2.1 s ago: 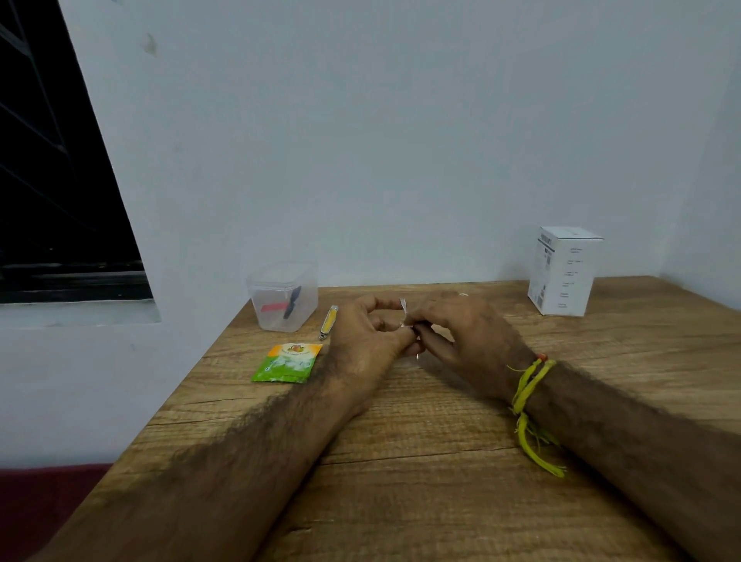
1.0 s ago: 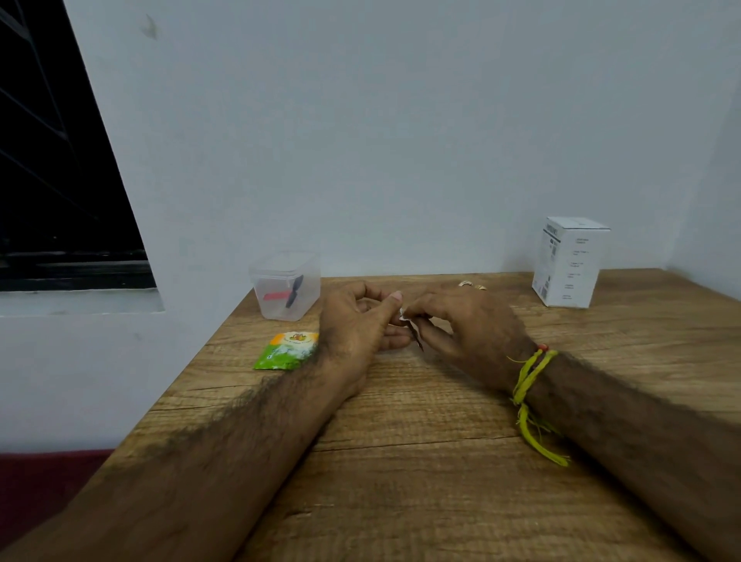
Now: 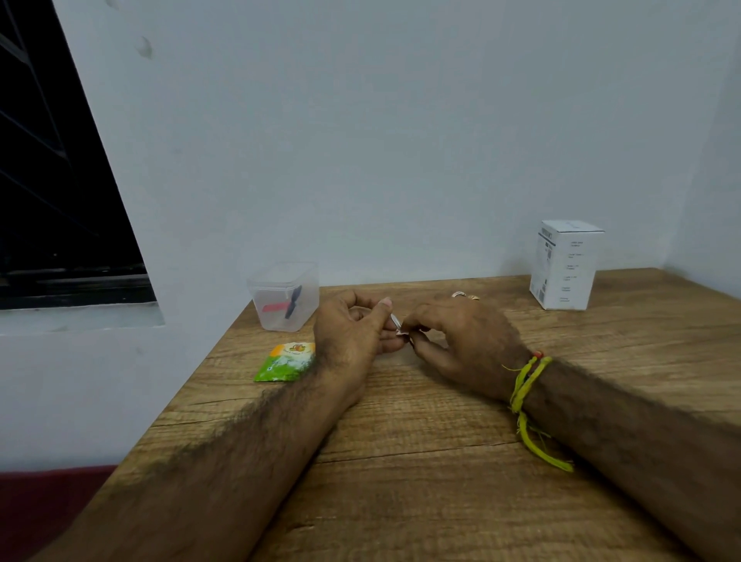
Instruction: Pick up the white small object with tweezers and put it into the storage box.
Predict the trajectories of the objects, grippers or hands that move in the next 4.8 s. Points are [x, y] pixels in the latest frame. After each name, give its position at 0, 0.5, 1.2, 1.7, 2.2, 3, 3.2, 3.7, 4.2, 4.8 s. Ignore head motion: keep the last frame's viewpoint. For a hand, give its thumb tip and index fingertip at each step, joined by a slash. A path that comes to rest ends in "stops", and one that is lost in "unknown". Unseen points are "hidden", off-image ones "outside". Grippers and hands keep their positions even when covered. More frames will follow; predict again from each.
slim metal manicure tool: [398, 326] [397, 325] [393, 323] [391, 323] [389, 322] [390, 314] [381, 296] [359, 253] hidden hidden
small white pad: [403, 334] [403, 338] [403, 345] [401, 346] [402, 346] [410, 318] [411, 309] [371, 256] [373, 265] [375, 276]
left hand: [386, 301]/[382, 309] [383, 300]/[379, 306] [381, 299]/[377, 306] [377, 298]/[374, 305] [375, 297]/[373, 304] [373, 288]/[371, 296] [376, 296]/[370, 295] [340, 274]/[341, 264] [272, 266]/[273, 277] [345, 288]/[339, 293]
right hand: [413, 338]/[403, 335] [412, 343]/[403, 342] [416, 350]/[409, 352] [415, 350]/[405, 350] [415, 352]/[403, 351] [420, 324]/[411, 317] [425, 318]/[414, 310] [378, 259]/[372, 259] [380, 277]/[378, 270] [381, 281]/[380, 275]

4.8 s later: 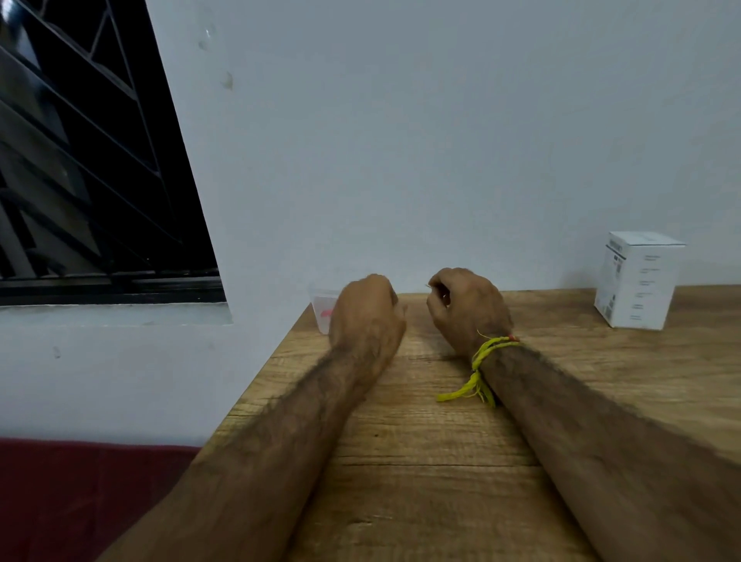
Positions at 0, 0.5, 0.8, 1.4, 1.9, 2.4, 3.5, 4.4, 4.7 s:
silver metal tweezers: [400, 332] [408, 329] [418, 321] [419, 311] [436, 320] [426, 317] [424, 314] [445, 322] [441, 317]
small white pad: [428, 286] [429, 288] [443, 284] [443, 271] [459, 289] [454, 297] [444, 306] [441, 297] [441, 296]
left hand: [399, 298]/[392, 302] [393, 332]/[388, 319] [401, 329]/[400, 322] [424, 329]/[434, 327] [437, 319]/[447, 329] [435, 316]/[448, 322] [438, 312]/[449, 315] [449, 336]/[455, 322] [447, 326]/[449, 318]
right hand: [434, 292]/[433, 286] [435, 293]/[433, 289] [445, 288]/[443, 289] [439, 279]/[442, 274] [457, 297]/[457, 296] [452, 304]/[451, 302] [445, 309]/[440, 311] [444, 301]/[444, 304] [447, 301]/[444, 301]

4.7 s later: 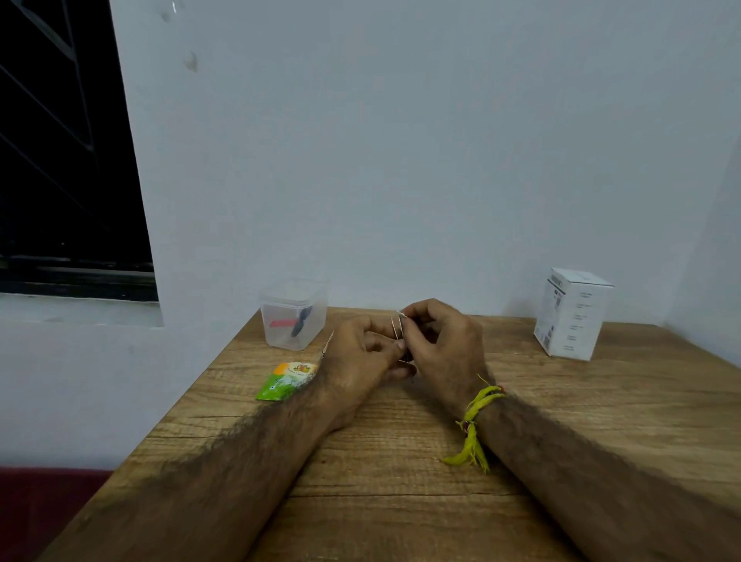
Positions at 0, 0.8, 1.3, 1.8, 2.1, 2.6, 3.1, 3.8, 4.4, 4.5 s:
silver metal tweezers: [398, 336] [398, 344] [399, 344] [396, 344] [397, 346] [398, 347] [404, 351] [402, 354] [400, 352] [397, 349]

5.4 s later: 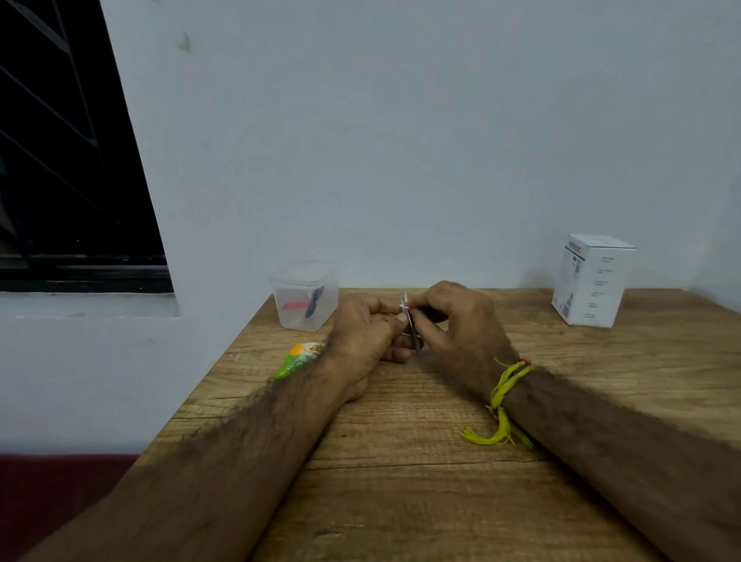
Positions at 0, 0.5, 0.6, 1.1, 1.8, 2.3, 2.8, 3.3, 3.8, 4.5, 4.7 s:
small white pad: [404, 306] [405, 311] [409, 313] [412, 316] [412, 321] [413, 324] [413, 329] [412, 333] [415, 337] stops
right hand: [414, 314]/[407, 309] [415, 315]/[409, 311] [421, 316]/[415, 312] [422, 321]/[414, 319] [424, 326]/[414, 322] [424, 326]/[417, 323] [423, 330]/[414, 327] [422, 333]/[414, 331] [424, 339]/[414, 334] stops

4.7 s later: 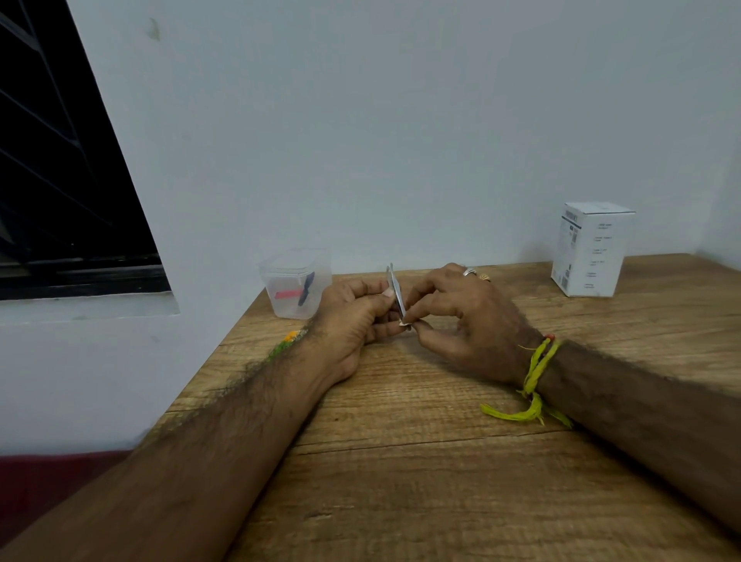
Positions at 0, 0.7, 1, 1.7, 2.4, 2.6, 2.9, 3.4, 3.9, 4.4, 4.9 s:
silver metal tweezers: [398, 297] [396, 296] [396, 296] [410, 308] [423, 318] [422, 321] [422, 320] [421, 320] [420, 319] stops
small white pad: [404, 323] [408, 326] [407, 325] [429, 279] [420, 279] [418, 285] [421, 283] [418, 286] [416, 289] stops
left hand: [393, 297]/[400, 295] [391, 295]/[397, 292] [391, 295]/[397, 292] [414, 297]/[403, 293] [420, 316]/[427, 311] [419, 317]/[426, 313] [419, 320]/[425, 314] [418, 318]/[424, 314] [417, 316]/[426, 312] stops
right hand: [418, 323]/[408, 319] [419, 327]/[411, 325] [417, 325]/[409, 324] [443, 284]/[435, 280] [432, 283]/[428, 282] [430, 287]/[424, 286] [432, 286]/[427, 285] [431, 289]/[424, 287] [431, 290]/[423, 286] stops

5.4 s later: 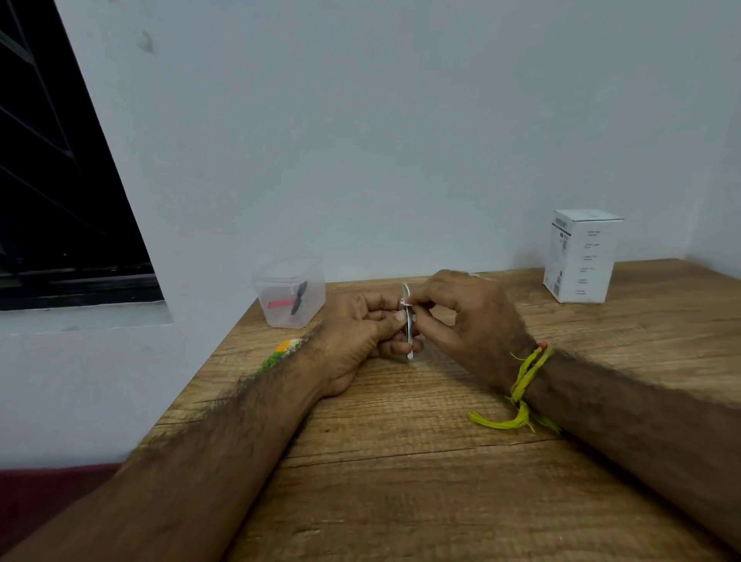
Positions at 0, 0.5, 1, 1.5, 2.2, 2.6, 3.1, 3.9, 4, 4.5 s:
silver metal tweezers: [409, 321] [407, 320] [406, 319] [404, 315] [402, 311] [402, 312] [397, 306] stops
small white pad: [405, 302] [408, 309] [404, 313] [400, 315] [401, 312] [402, 319] stops
left hand: [407, 319]/[415, 316] [404, 316]/[416, 310] [403, 317]/[413, 309] [403, 316]/[410, 306] [401, 310]/[408, 304] [401, 310]/[408, 304] [398, 307]/[407, 303] [392, 306]/[399, 300] stops
right hand: [416, 303]/[410, 300] [417, 308]/[412, 307] [413, 312]/[409, 309] [412, 312]/[408, 309] [411, 313]/[406, 308] [412, 318]/[409, 313] [408, 319]/[401, 315] [411, 321]/[402, 318] [409, 320]/[401, 316] [409, 323]/[403, 322]

